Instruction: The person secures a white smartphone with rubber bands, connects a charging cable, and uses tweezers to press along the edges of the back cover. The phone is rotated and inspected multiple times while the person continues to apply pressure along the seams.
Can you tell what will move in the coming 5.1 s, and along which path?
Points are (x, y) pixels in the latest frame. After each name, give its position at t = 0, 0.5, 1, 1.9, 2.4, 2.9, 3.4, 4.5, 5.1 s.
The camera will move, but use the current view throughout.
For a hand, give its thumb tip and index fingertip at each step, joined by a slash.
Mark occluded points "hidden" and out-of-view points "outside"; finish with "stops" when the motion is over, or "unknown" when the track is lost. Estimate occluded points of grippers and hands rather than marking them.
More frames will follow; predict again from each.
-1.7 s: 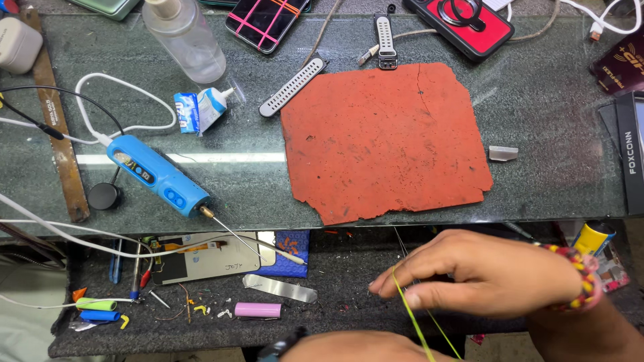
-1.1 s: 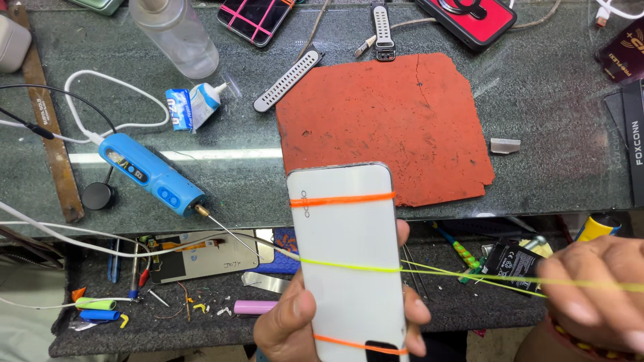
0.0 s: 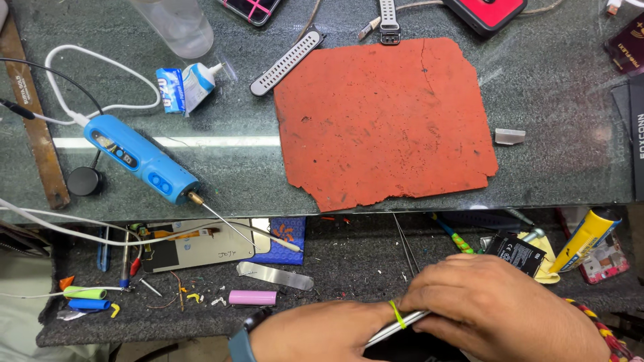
white smartphone: (394, 328) (376, 298) (382, 284) (391, 287) (390, 283) (386, 283) (384, 284) (386, 269) (383, 273)
yellow-green rubber band: (397, 315) (403, 301) (401, 293) (397, 309) (398, 302) (394, 299) (394, 306) (386, 290) (384, 294)
left hand: outside/(411, 325) (274, 280)/(342, 281) (375, 301)/(374, 267) (358, 296)/(363, 247) (341, 284)/(355, 254) (332, 276)/(350, 264) (334, 281)/(350, 241) (344, 270)/(350, 242) (344, 268)/(348, 246)
right hand: (425, 334)/(406, 311) (423, 310)/(421, 285) (404, 304)/(394, 284) (413, 302)/(390, 282) (418, 302)/(399, 280) (414, 303)/(399, 278) (413, 299)/(387, 282) (402, 298)/(395, 271) (401, 303)/(392, 274)

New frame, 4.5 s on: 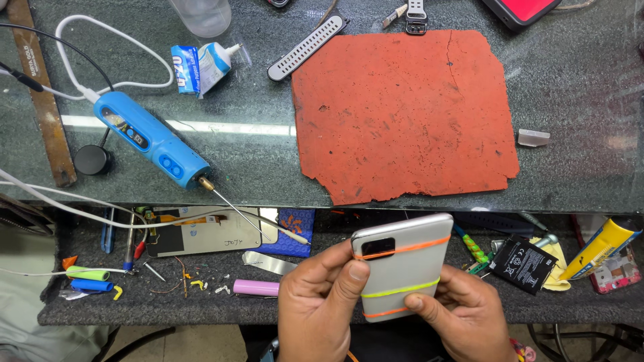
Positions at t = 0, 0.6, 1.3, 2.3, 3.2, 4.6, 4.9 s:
white smartphone: (401, 267) (397, 272) (401, 267) (398, 305) (405, 303) (443, 330) (439, 329)
yellow-green rubber band: (399, 290) (397, 294) (403, 288) (408, 327) (411, 319) (446, 350) (443, 347)
left hand: (360, 267)/(365, 238) (359, 265)/(363, 242) (363, 273)/(365, 238) (384, 280)/(378, 238) (392, 271)/(396, 244) (426, 330)/(427, 290) (416, 330)/(422, 293)
right hand: (413, 299)/(406, 270) (412, 303)/(404, 273) (418, 298)/(407, 270) (425, 310)/(365, 298) (438, 307)/(372, 302) (487, 331)/(404, 315) (485, 337)/(397, 321)

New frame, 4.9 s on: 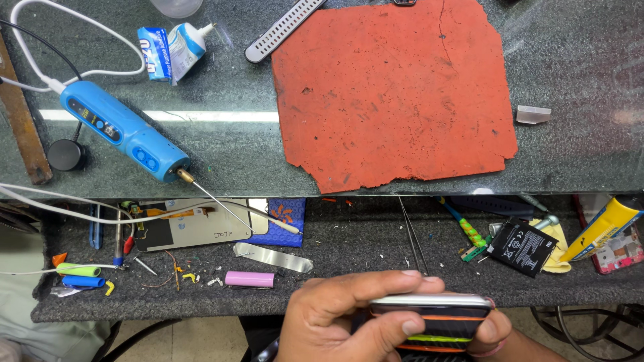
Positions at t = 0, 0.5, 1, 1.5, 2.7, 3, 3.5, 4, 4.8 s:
white smartphone: (435, 320) (415, 307) (400, 301) (377, 279) (379, 270) (372, 273) (397, 274) (399, 281) (414, 278)
yellow-green rubber band: (439, 339) (423, 327) (418, 328) (400, 301) (393, 292) (383, 295) (408, 290) (402, 296) (420, 296)
left hand: (409, 325)/(415, 286) (393, 296)/(391, 251) (399, 307)/(385, 250) (394, 325)/(347, 205) (334, 271)/(360, 247) (320, 250)/(351, 244) (364, 265)/(358, 217) (352, 247)/(349, 205) (371, 265)/(390, 227)
right hand: (483, 325)/(393, 309) (469, 320)/(395, 294) (447, 332)/(367, 291) (422, 331)/(358, 271) (407, 295)/(403, 245) (400, 301)/(397, 249) (418, 274)/(375, 259) (438, 258)/(356, 266) (440, 242)/(369, 290)

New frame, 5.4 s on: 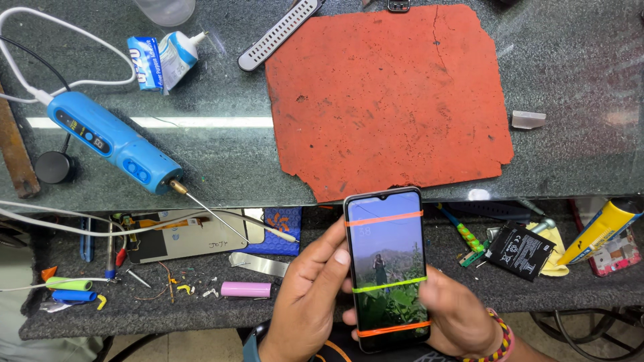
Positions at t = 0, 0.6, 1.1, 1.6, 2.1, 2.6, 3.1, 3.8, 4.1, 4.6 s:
white smartphone: (388, 269) (389, 267) (382, 263) (381, 263) (386, 266) (371, 283) (359, 298) (367, 244) (409, 146) (416, 119)
yellow-green rubber band: (389, 286) (391, 283) (387, 282) (385, 281) (392, 281) (382, 303) (369, 317) (380, 250) (415, 153) (424, 125)
white charging cable: (123, 232) (123, 232) (123, 232) (123, 232) (123, 232) (123, 232) (123, 232) (123, 232) (123, 232) (107, 233)
left hand: (344, 254)/(356, 215) (346, 258)/(353, 216) (347, 262)/(348, 218) (345, 259)/(348, 216) (359, 267)/(357, 223) (310, 266)/(380, 241) (281, 285)/(376, 249) (277, 245)/(337, 241) (325, 268)/(334, 240) (236, 241)/(223, 216)
right hand: (425, 283)/(365, 263) (431, 254)/(375, 249) (415, 291)/(383, 240) (412, 280)/(380, 245) (393, 287)/(376, 247) (409, 299)/(368, 264) (403, 324)/(362, 261) (423, 266)/(407, 219) (455, 191)/(451, 139) (494, 183)/(529, 155)

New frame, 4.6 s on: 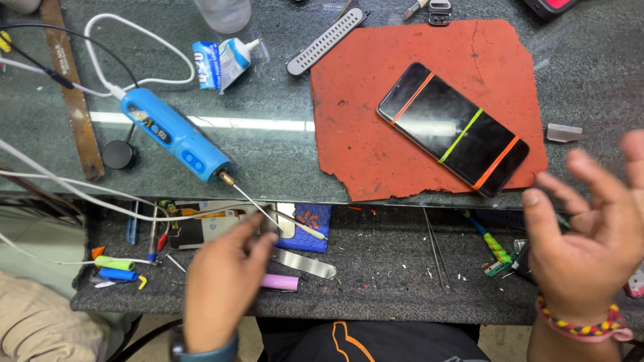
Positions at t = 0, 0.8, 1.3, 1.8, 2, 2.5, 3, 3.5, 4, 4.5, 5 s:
white smartphone: (453, 130) (453, 130) (454, 122) (452, 140) (456, 140) (454, 144) (439, 139) (479, 193) (453, 173) (415, 162) (415, 153)
yellow-green rubber band: (461, 136) (461, 136) hidden hidden hidden hidden hidden (479, 181) (448, 174) (404, 165) (408, 155)
white charging cable: (161, 218) (257, 246) (413, 262) (415, 257) (412, 257) (414, 259) (269, 216) (205, 205) (196, 260) (185, 255) (185, 255)
left hand: (273, 235)/(261, 211) (362, 305)/(368, 270) (493, 207)/(561, 122) (482, 227)/(571, 147) (485, 232)/(577, 150) (480, 231)/(570, 161) (505, 208)/(546, 171) (522, 288)/(560, 272) (300, 220)/(302, 157) (335, 226)/(339, 172) (335, 214)/(359, 183)
right hand: (532, 194)/(570, 167) (397, 287)/(393, 275) (567, 224)/(530, 227) (520, 231)/(491, 232) (523, 236)/(495, 236) (512, 236)/(495, 227) (497, 233)/(485, 226) (534, 195)/(488, 186) (510, 155)/(496, 126) (493, 158)/(496, 110) (506, 256)/(503, 223)

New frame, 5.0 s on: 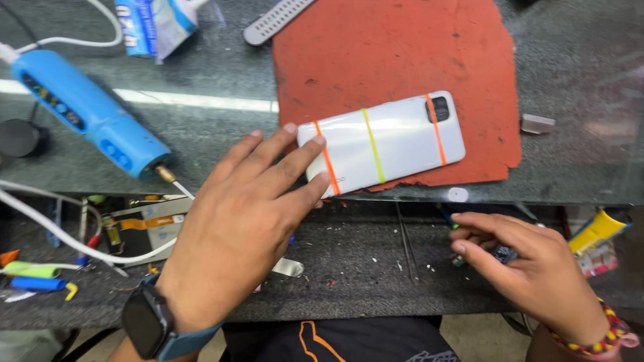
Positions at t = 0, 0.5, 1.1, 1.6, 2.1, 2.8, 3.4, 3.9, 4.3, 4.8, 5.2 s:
left hand: (298, 209)/(324, 176) (336, 201)/(320, 182) (337, 201)/(326, 181) (328, 199)/(329, 175) (338, 195)/(327, 180) (347, 191)/(333, 174) (361, 188)/(333, 171) (345, 193)/(333, 175) (316, 212)/(330, 176) (260, 260)/(256, 249) (101, 299)/(74, 280)
right hand: (466, 246)/(463, 213) (444, 238)/(455, 214) (444, 239)/(450, 220) (467, 201)/(476, 189) (412, 175)/(418, 141) (412, 174)/(417, 144) (410, 179)/(417, 142) (408, 180)/(417, 143) (415, 175)/(420, 143) (447, 197)/(461, 170) (416, 252)/(417, 233)

